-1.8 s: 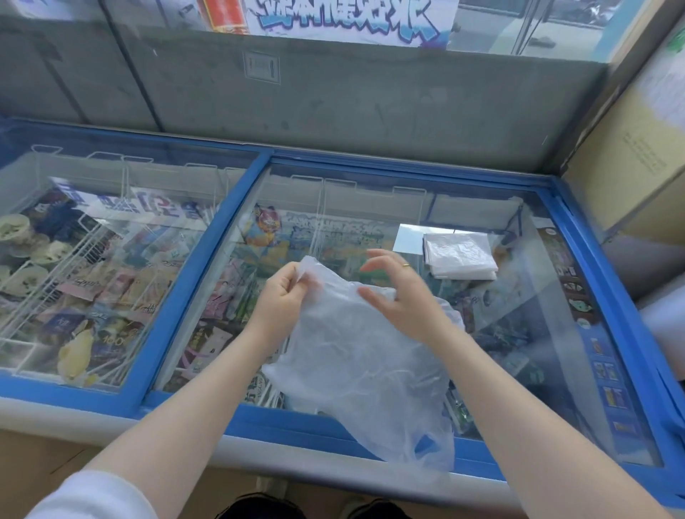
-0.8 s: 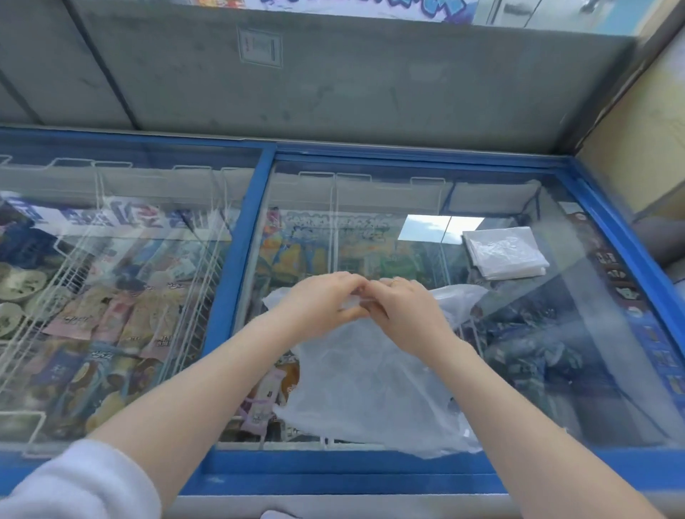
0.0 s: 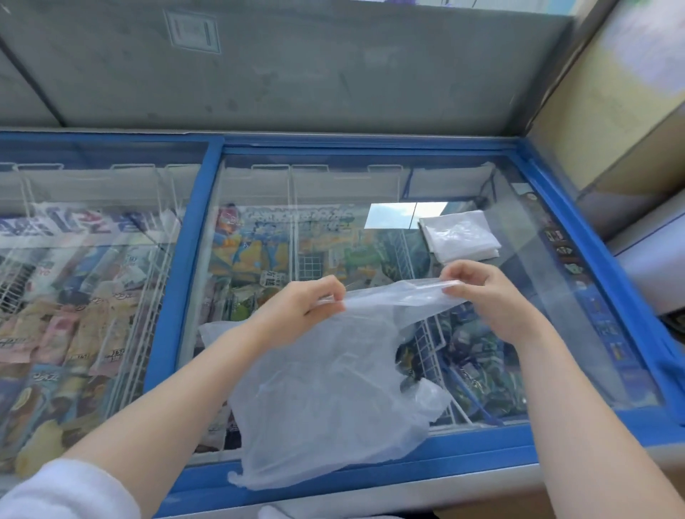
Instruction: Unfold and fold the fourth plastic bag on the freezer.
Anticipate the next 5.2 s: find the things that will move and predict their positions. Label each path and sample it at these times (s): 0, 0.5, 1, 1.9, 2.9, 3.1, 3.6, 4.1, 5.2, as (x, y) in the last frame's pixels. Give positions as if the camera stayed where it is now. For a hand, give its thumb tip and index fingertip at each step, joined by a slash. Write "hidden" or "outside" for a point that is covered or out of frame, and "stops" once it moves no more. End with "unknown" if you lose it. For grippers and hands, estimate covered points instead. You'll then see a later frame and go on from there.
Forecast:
translucent white plastic bag: (326, 385) (343, 390) (364, 343) (346, 283) (350, 316) (352, 319) (358, 315) (367, 316) (373, 290)
left hand: (341, 304)/(339, 305) (361, 310)/(333, 326) (341, 277)/(328, 271) (275, 260)/(265, 271) (274, 284)/(264, 250) (325, 366)/(319, 328) (281, 351)/(275, 350) (290, 377)/(283, 378) (279, 335)/(278, 342)
right hand: (431, 289)/(441, 285) (440, 278)/(452, 287) (389, 263)/(383, 237) (335, 386)/(327, 346) (330, 389)/(319, 360) (384, 396)/(386, 352) (462, 349)/(464, 355) (499, 350)/(502, 335) (303, 286)/(298, 261)

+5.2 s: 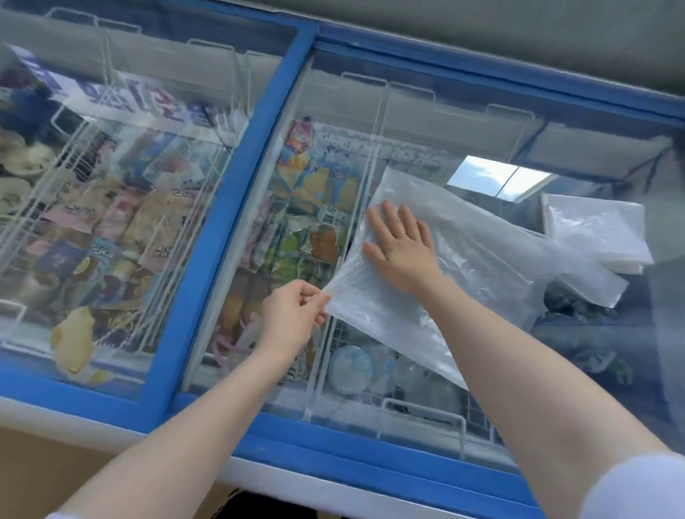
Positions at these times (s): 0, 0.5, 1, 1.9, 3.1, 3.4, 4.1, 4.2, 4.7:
translucent white plastic bag: (455, 273) (419, 303) (429, 337) (424, 329) (407, 344) (410, 346) (402, 340) (399, 338) (402, 321)
left hand: (326, 291)/(323, 299) (327, 285)/(324, 298) (344, 299)/(335, 258) (436, 246)/(443, 216) (408, 277)/(402, 234) (410, 287)/(397, 234) (374, 270)/(364, 231) (397, 262)/(388, 223) (352, 266)/(336, 272)
right hand: (367, 241)/(370, 208) (369, 220)/(347, 210) (361, 257)/(362, 226) (499, 287)/(513, 273) (436, 281)/(447, 245) (518, 300)/(552, 276) (484, 378)/(483, 335) (483, 378)/(496, 324) (487, 348)/(529, 327)

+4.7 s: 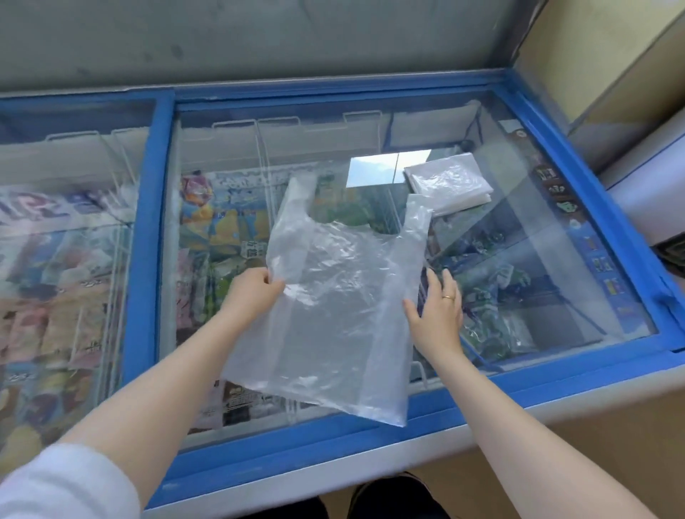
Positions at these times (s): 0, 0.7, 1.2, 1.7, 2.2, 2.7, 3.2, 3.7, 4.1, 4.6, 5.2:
translucent white plastic bag: (337, 305) (329, 315) (335, 302) (337, 318) (342, 321) (334, 314) (326, 314) (330, 311) (336, 315) (345, 313) (336, 315)
left hand: (279, 279)/(266, 289) (274, 260)/(275, 259) (252, 270)/(267, 268) (258, 271)/(265, 282) (274, 306)/(265, 264) (265, 276)/(265, 247) (303, 292)/(290, 261) (301, 289)/(292, 247) (377, 269)/(370, 238) (321, 288)/(303, 253) (368, 324)/(351, 283)
right hand: (408, 297)/(430, 268) (398, 279)/(395, 276) (417, 263)/(400, 256) (387, 296)/(390, 262) (399, 288)/(399, 278) (402, 290)/(404, 284) (319, 276)/(320, 249) (348, 281)/(366, 241) (373, 280)/(391, 252) (380, 288)/(395, 262) (394, 266)/(395, 248)

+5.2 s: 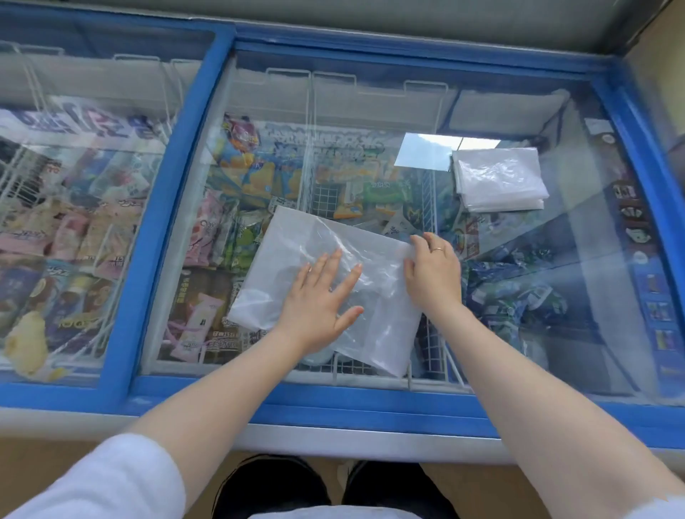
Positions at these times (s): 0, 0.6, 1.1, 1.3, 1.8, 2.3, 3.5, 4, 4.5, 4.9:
translucent white plastic bag: (334, 289) (347, 313) (344, 283) (341, 279) (339, 267) (341, 269) (340, 263) (345, 266) (352, 268) (341, 266)
left hand: (361, 305)/(358, 261) (390, 340)/(407, 315) (336, 309)/(325, 261) (310, 271)/(301, 269) (306, 240)/(281, 221) (297, 267)/(276, 248) (351, 299)/(315, 223) (343, 277)/(317, 220) (360, 286)/(341, 230) (349, 292)/(316, 227)
right hand: (409, 254)/(417, 236) (437, 357)/(407, 349) (392, 254)/(404, 270) (388, 248)/(398, 264) (394, 239)/(397, 250) (394, 237)/(400, 246) (318, 251)/(330, 222) (372, 253)/(384, 222) (378, 253)/(388, 221) (349, 265)/(356, 232)

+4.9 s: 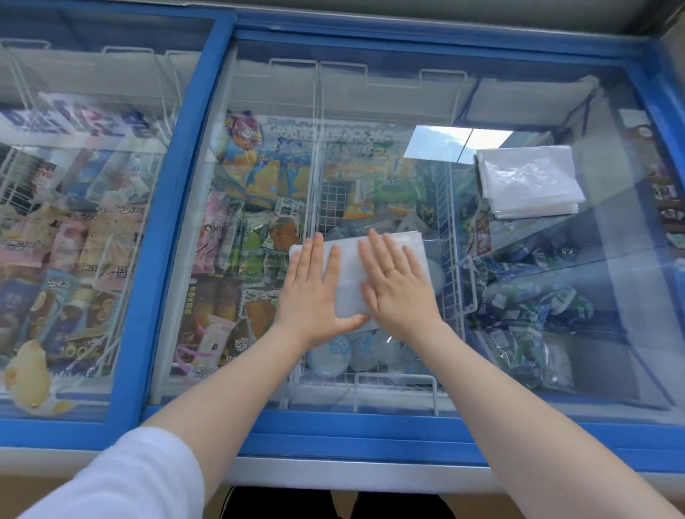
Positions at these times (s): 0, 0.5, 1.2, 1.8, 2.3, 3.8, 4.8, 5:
translucent white plastic bag: (361, 281) (364, 283) (365, 300) (358, 293) (358, 287) (342, 282) (349, 281) (349, 277)
left hand: (371, 311)/(333, 239) (359, 302)/(341, 240) (372, 349)/(381, 280) (333, 325)/(351, 301) (334, 278)/(327, 279) (346, 302)/(329, 247) (328, 302)/(319, 248) (333, 300)/(319, 241)
right hand: (369, 279)/(375, 242) (393, 257)/(397, 219) (410, 326)/(403, 279) (394, 317)/(397, 325) (398, 269)/(408, 286) (349, 273)/(360, 239) (368, 270)/(412, 263) (363, 268)/(371, 271)

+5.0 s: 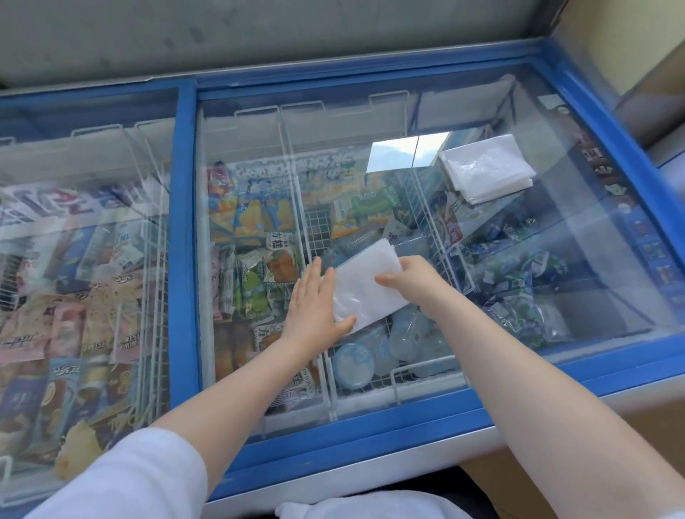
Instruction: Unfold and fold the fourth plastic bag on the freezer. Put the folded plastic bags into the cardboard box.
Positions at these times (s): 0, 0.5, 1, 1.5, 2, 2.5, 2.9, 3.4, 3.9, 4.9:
translucent white plastic bag: (364, 285) (476, 167) (481, 170) (473, 170) (474, 175) (492, 193) (497, 195) (478, 244) (619, 348) outside
stack of folded white plastic bags: (487, 169) (487, 169) (487, 169) (487, 169) (484, 170) (502, 189) (510, 189) (491, 241) (631, 353) outside
left hand: (355, 309)/(329, 260) (446, 173)/(442, 177) (472, 183)/(462, 150) (472, 187)/(447, 150) (467, 179)/(430, 152) (470, 189)/(447, 176) (484, 187)/(475, 182) (437, 222)/(425, 223) (550, 303)/(540, 294) outside
right hand: (375, 274)/(380, 275) (494, 155)/(496, 149) (503, 159)/(519, 143) (474, 165)/(468, 142) (471, 178)/(461, 137) (482, 195)/(493, 163) (489, 186)/(498, 171) (471, 224)/(492, 220) (643, 331)/(667, 336) outside

